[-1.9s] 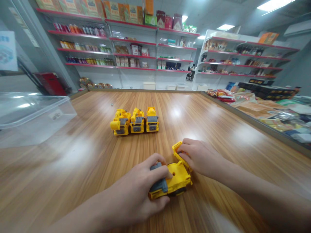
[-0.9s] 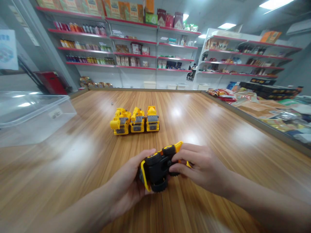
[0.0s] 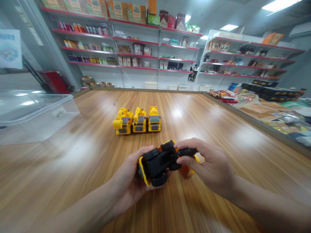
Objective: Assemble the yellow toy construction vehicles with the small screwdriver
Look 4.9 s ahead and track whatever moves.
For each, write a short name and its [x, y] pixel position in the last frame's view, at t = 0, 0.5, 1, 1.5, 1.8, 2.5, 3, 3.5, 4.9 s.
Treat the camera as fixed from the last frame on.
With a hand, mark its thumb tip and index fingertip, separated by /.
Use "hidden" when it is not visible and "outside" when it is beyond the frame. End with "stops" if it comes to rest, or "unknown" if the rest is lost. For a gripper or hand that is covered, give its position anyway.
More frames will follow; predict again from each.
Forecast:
yellow toy dump truck body: [158, 164] [161, 164] [161, 161] [160, 156] [159, 155] [158, 152] [163, 156] [168, 160] [160, 155]
small black screwdriver: [187, 152] [189, 150] [187, 151] [184, 150] [184, 151] [184, 144] [192, 156] hidden [189, 159]
left hand: [155, 149]/[163, 153] [158, 150]/[167, 153] [156, 147]/[165, 150] [166, 153]/[160, 147] [167, 158]/[157, 145] [160, 156]/[154, 141] [168, 173]/[163, 153] [169, 177]/[167, 160] [169, 167]/[156, 155]
right hand: [179, 158]/[179, 148] [179, 158]/[182, 146] [182, 156]/[178, 147] [179, 153]/[175, 149] [179, 149]/[177, 149] [185, 143]/[178, 141] [185, 141]/[179, 150] [186, 145]/[184, 155] [179, 158]/[180, 170]

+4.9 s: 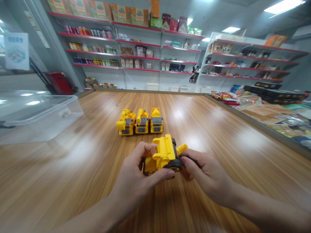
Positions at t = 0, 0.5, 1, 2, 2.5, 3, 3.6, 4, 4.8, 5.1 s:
yellow toy dump truck body: [163, 157] [163, 159] [163, 162] [163, 161] [163, 160] [160, 157] [165, 166] [165, 168] [167, 173] [168, 178]
yellow toy dump bed: [183, 151] [183, 151] [183, 151] [183, 151] [187, 162] [183, 169] [175, 152] [176, 154] [177, 155] [180, 161]
small black screwdriver: [191, 161] [188, 166] [192, 167] [190, 139] [192, 146] [194, 149] [195, 144] [193, 141] [195, 150] [192, 141]
small gray toy screw: hidden hidden hidden [190, 157] [187, 163] [184, 167] [174, 153] [177, 156] [177, 155] [177, 150]
left hand: [172, 169]/[159, 156] [167, 164]/[157, 158] [168, 168]/[157, 160] [162, 168]/[162, 164] [156, 165]/[162, 153] [155, 162]/[160, 151] [161, 172]/[165, 146] [161, 174]/[165, 153] [164, 177]/[167, 163] [164, 183]/[169, 166]
right hand: [182, 160]/[183, 172] [182, 152]/[183, 170] [184, 154]/[190, 175] [192, 140]/[194, 151] [186, 149]/[187, 151] [186, 153]/[195, 159] [184, 144]/[189, 156] [183, 143]/[187, 151] [185, 144]/[188, 154] [184, 142]/[186, 150]

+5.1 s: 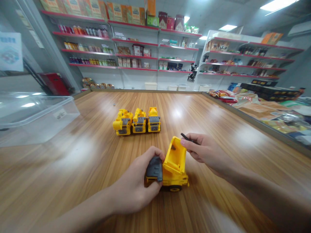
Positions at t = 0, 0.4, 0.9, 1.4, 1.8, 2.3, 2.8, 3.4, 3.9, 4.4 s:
yellow toy dump truck body: [165, 177] [168, 176] [167, 172] [166, 174] [166, 176] [167, 177] [166, 178] [166, 177] [170, 185] [170, 184]
yellow toy dump bed: [175, 159] [173, 158] [173, 150] [177, 160] [177, 164] [176, 165] [176, 167] [175, 168] [180, 177] [180, 176]
small black screwdriver: [189, 139] [189, 143] [189, 145] [189, 149] [188, 151] [186, 151] [186, 153] [188, 152] [185, 167] [190, 166]
small gray toy screw: [173, 148] [173, 154] [174, 149] [175, 156] [174, 158] [175, 160] [174, 162] [175, 162] [179, 169] [182, 170]
left hand: [161, 182]/[166, 164] [163, 186]/[173, 155] [161, 180]/[166, 140] [155, 183]/[166, 140] [155, 184]/[174, 155] [155, 185]/[174, 162] [155, 185]/[175, 156] [169, 185]/[174, 166] [170, 199]/[179, 174] [169, 199]/[178, 174]
right hand: [180, 140]/[183, 149] [178, 145]/[178, 151] [180, 146]/[182, 154] [180, 151]/[182, 156] [179, 153]/[180, 159] [178, 154]/[177, 159] [178, 155]/[176, 159] [181, 156]/[176, 157] [187, 167]/[181, 171] [186, 168]/[185, 170]

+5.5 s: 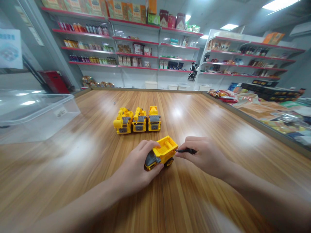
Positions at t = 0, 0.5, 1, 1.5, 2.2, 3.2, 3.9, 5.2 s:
yellow toy dump truck body: [159, 159] [159, 161] [160, 164] [161, 167] [159, 162] [162, 177] [163, 180] [163, 180]
yellow toy dump bed: [166, 148] [165, 147] [166, 149] [166, 150] [165, 148] [165, 156] stops
left hand: [162, 163]/[162, 148] [164, 161]/[160, 149] [166, 163]/[164, 150] [166, 166]/[165, 150] [163, 169]/[166, 151] [160, 157]/[165, 144] [164, 162]/[169, 147] [164, 162]/[169, 147]
right hand: [177, 155]/[178, 155] [176, 152]/[178, 153] [176, 149]/[184, 155] [176, 149]/[188, 158] [174, 152]/[179, 160] [176, 155]/[175, 156] [178, 155]/[176, 155] [180, 154]/[179, 160]

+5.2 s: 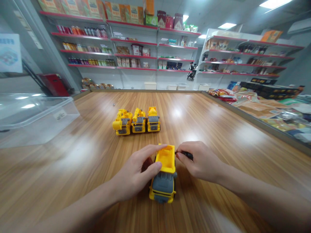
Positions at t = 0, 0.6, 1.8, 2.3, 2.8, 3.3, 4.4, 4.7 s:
yellow toy dump truck body: [163, 181] [163, 181] [163, 183] [161, 185] [159, 185] [157, 179] stops
small black screwdriver: [186, 154] [184, 155] [185, 155] [186, 157] [184, 159] [189, 166] [186, 158] [188, 167]
left hand: [163, 162]/[168, 147] [164, 164]/[173, 154] [162, 164]/[165, 144] [161, 163]/[168, 145] [160, 162]/[168, 145] [156, 156]/[163, 139] [158, 158]/[171, 157] [158, 158]/[171, 156]
right hand: [179, 154]/[179, 160] [178, 156]/[176, 157] [177, 155]/[182, 166] [179, 159]/[180, 165] [177, 160]/[180, 170] [175, 155]/[178, 168] stops

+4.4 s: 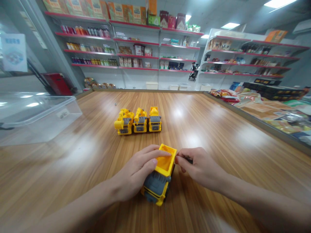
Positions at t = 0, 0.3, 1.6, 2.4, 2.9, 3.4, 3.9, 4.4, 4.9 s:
yellow toy dump truck body: [159, 180] [158, 179] [167, 153] [179, 134] [177, 120] [169, 121] stops
yellow toy dump bed: [165, 160] [165, 159] [173, 139] [181, 123] [177, 111] [167, 111] stops
small black screwdriver: [187, 159] [190, 168] [186, 153] [191, 140] [185, 127] [179, 126] [184, 127] hidden hidden
left hand: [159, 159]/[172, 157] [159, 158]/[172, 157] [164, 167]/[166, 143] [163, 183]/[175, 163] [144, 149]/[149, 143] [112, 122]/[113, 121] [107, 120]/[110, 119] [33, 70]/[55, 74] [82, 107]/[87, 105]
right hand: [177, 158]/[181, 170] [175, 157]/[180, 169] [178, 157]/[172, 145] [185, 139]/[183, 125] [179, 127]/[181, 114] [173, 129]/[173, 116] [174, 131]/[179, 116] [222, 71]/[218, 80] [216, 94]/[215, 106]

